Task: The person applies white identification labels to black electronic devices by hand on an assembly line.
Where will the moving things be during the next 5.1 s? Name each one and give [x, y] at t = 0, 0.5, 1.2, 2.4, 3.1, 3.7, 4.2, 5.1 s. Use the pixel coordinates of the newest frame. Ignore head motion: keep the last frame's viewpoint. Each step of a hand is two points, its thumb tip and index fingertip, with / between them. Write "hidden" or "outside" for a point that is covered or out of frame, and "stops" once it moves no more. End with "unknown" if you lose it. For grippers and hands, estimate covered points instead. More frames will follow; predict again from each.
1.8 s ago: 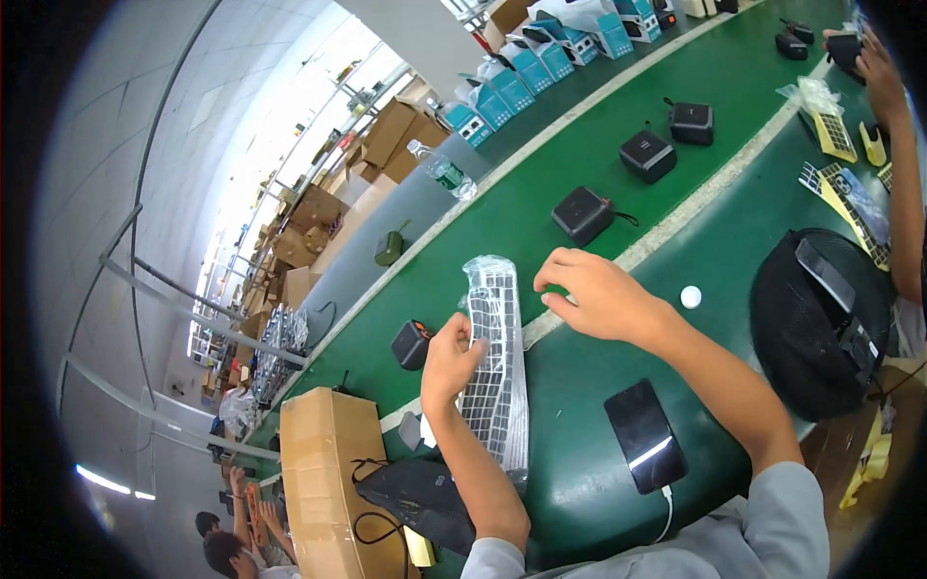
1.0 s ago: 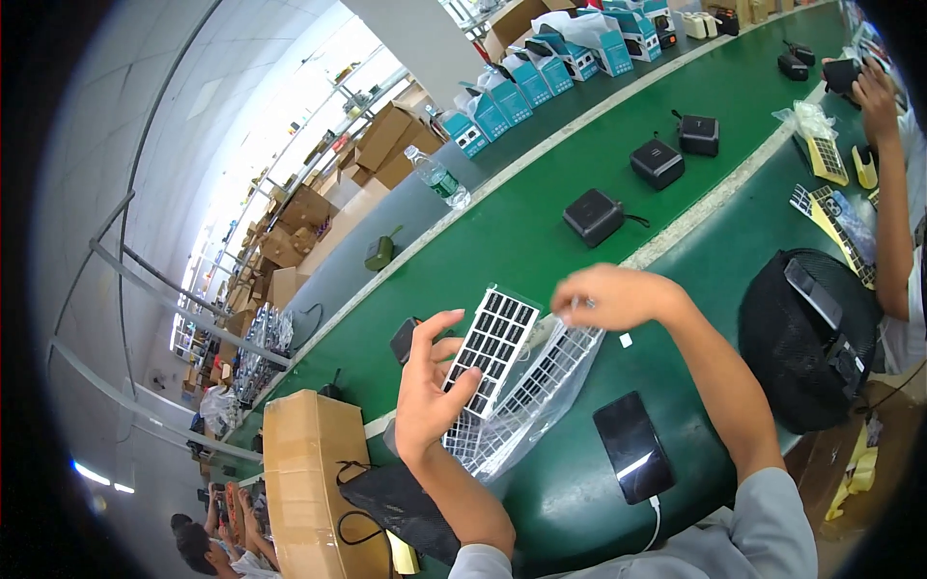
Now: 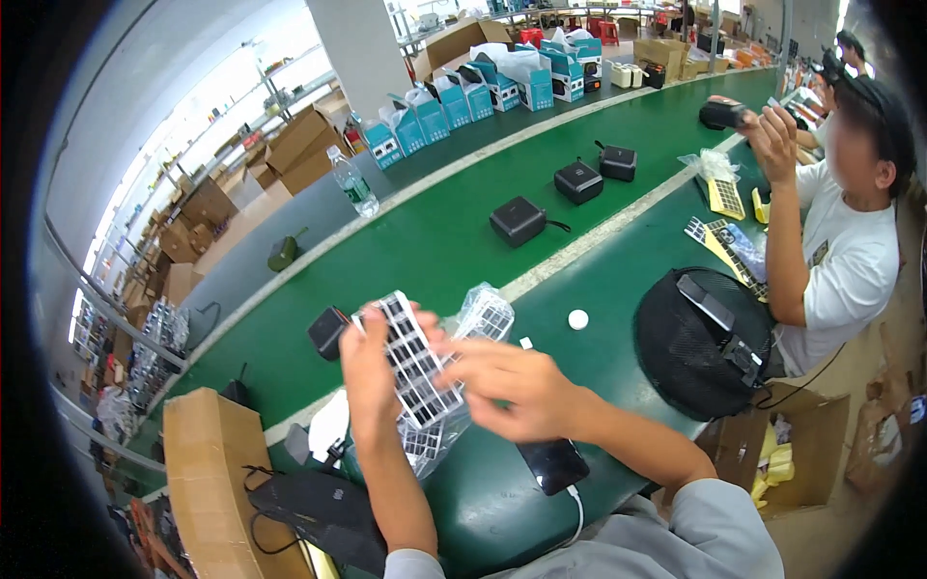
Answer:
white sheet of black labels: [410, 359] [304, 383] [263, 427] [350, 376] [353, 325] [378, 331] [371, 312] [376, 320]
left hand: [370, 300]/[406, 305] [217, 361]/[232, 336] [187, 396]/[204, 365] [308, 325]/[324, 332] [334, 320]/[293, 294] [349, 319]/[337, 298] [344, 318]/[342, 312] [377, 324]/[367, 319]
right hand: [465, 398]/[461, 390] [818, 462]/[819, 464] [818, 373]/[821, 371] [546, 298]/[531, 261] [387, 337]/[391, 321] [397, 310]/[376, 294] [386, 309]/[382, 285] [385, 317]/[383, 301]

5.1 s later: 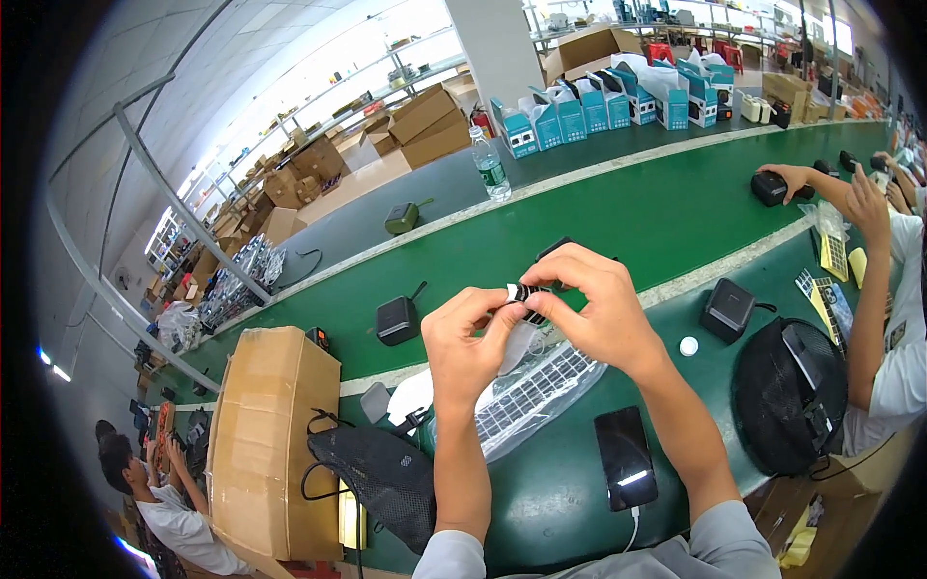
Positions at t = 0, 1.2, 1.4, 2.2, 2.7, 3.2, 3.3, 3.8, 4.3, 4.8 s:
white sheet of black labels: [521, 300] [526, 309] [526, 310] [544, 310] [540, 311] [505, 333] stops
left hand: [518, 305]/[510, 297] [533, 314]/[513, 306] [532, 316]/[513, 308] [551, 322]/[535, 290] [540, 321]/[533, 288] [499, 312]/[484, 277] [494, 306]/[480, 274] [506, 308]/[494, 280] [494, 312]/[489, 280] [497, 312]/[491, 281]
right hand: [533, 298]/[535, 283] [547, 300]/[548, 283] [546, 308]/[539, 293] [563, 292]/[552, 280] [545, 295]/[546, 280] [581, 229]/[586, 228] [618, 183]/[626, 189] [640, 229]/[631, 197] [646, 223]/[656, 231] [655, 222]/[666, 228]

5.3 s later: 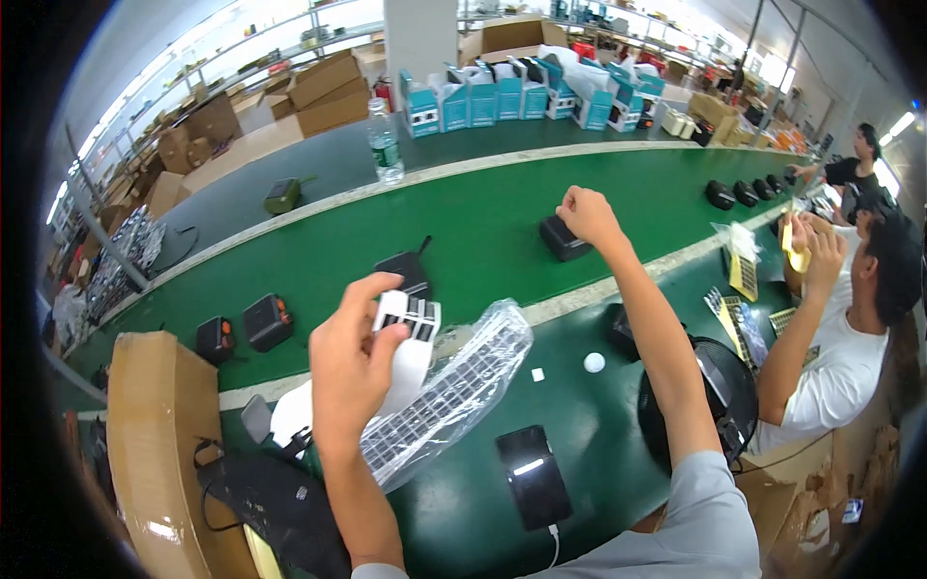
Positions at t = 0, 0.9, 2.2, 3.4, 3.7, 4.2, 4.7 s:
white sheet of black labels: [408, 340] [419, 370] [412, 381] [341, 359] [325, 354] [327, 353] [387, 348]
left hand: [401, 326]/[391, 287] [415, 329]/[409, 314] [410, 338]/[406, 318] unknown
right hand: [566, 211]/[579, 209] [436, 327]/[447, 320] [432, 327]/[439, 320] [511, 230]/[523, 239] [514, 234]/[529, 242] [528, 232]/[544, 238] [453, 288]/[450, 277]

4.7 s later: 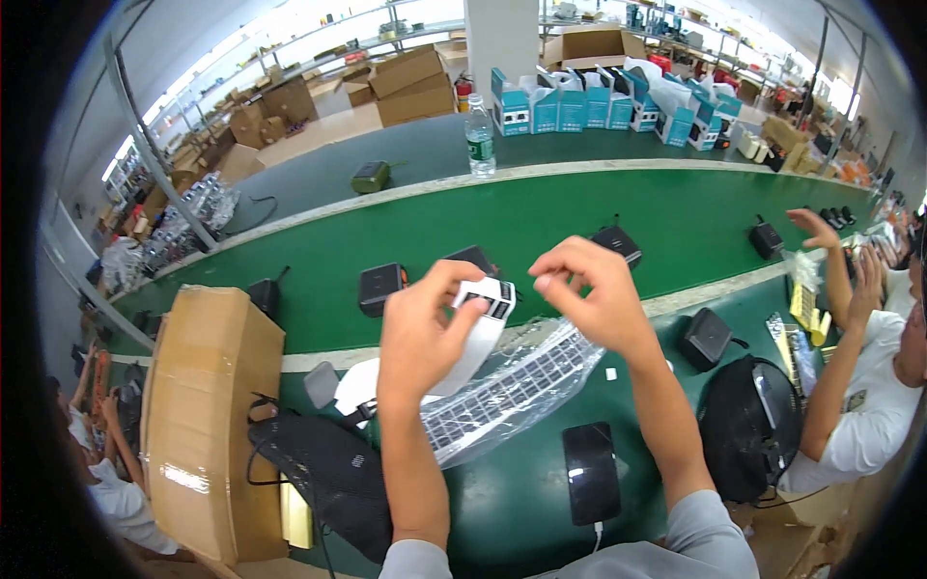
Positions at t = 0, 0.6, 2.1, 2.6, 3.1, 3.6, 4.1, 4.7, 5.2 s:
white sheet of black labels: [478, 327] [498, 328] [510, 303] [504, 320] [514, 334] [455, 324] stops
black speaker with orange buttons: [472, 266] [472, 266] [472, 266] [472, 266] [472, 266] [547, 258] [567, 254] [583, 250] [591, 247]
left hand: [480, 301]/[472, 277] [497, 301]/[492, 282] [499, 301]/[505, 293] [508, 294]/[503, 286] [513, 299]/[511, 297] [438, 277]/[439, 278] [434, 273]/[435, 279] [440, 276]/[439, 282] [432, 279]/[434, 285]
right hand: [548, 277]/[545, 266] [522, 296]/[518, 288] [527, 276]/[529, 265] [527, 283]/[526, 270] [535, 290]/[534, 282] [541, 271]/[551, 210] [589, 225]/[590, 232] [611, 223]/[619, 224] [610, 227]/[613, 236]

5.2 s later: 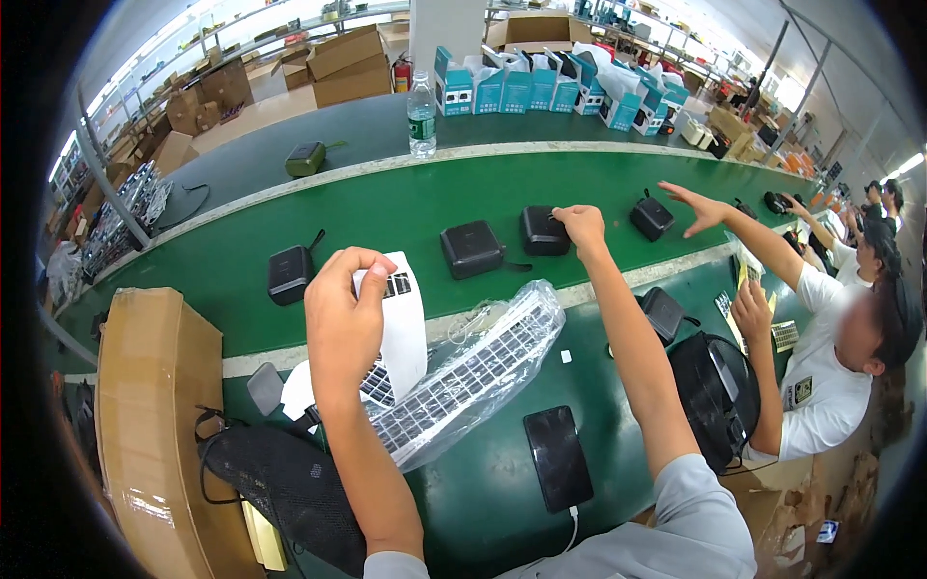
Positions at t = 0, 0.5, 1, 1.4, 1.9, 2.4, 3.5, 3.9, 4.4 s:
white sheet of black labels: [401, 318] [402, 321] [401, 320] [405, 321] [410, 310] [434, 303] [452, 321] [458, 313] [460, 319]
black speaker with orange buttons: [545, 230] [662, 212] stops
black speaker with orange buttons: [471, 249] [471, 249] [471, 249] [471, 249] [512, 235] [596, 227] stops
left hand: [380, 268]/[382, 273] [381, 271]/[382, 278] [381, 270]/[381, 278] [384, 270]/[384, 278] [394, 286]/[399, 264] [437, 273]/[430, 234] [452, 286]/[445, 272] [464, 288]/[462, 270] [463, 290]/[450, 268]
right hand: [556, 211]/[559, 220] [564, 212]/[569, 220] [571, 211]/[581, 219] [577, 215]/[590, 223] [492, 259]/[514, 219] [500, 260]/[494, 238] [486, 288]/[493, 267] [496, 289]/[504, 281] [504, 283]/[512, 277]

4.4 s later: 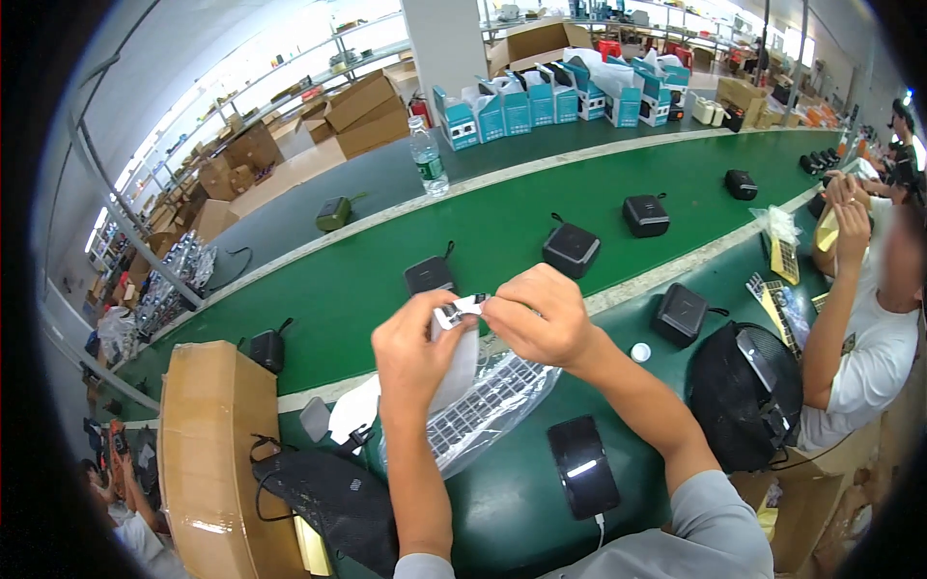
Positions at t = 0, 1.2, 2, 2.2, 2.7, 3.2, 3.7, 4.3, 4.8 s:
white sheet of black labels: [458, 345] [404, 354] [428, 352] [414, 354] [443, 346] [436, 356] [442, 359] [442, 335] [446, 335]
left hand: [463, 318]/[445, 301] [395, 315]/[379, 302] [417, 314]/[405, 304] [394, 316]/[389, 300] [413, 300]/[407, 282] [409, 301]/[403, 289] [405, 301]/[400, 299] [427, 301]/[417, 293] [430, 300]/[423, 299]
right hand: [494, 308]/[494, 303] [593, 226]/[601, 233] [610, 230]/[625, 228] [598, 220]/[613, 213] [451, 316]/[450, 290] [443, 319]/[449, 304] [436, 316]/[451, 304] [437, 313]/[445, 304] [435, 312]/[443, 302]

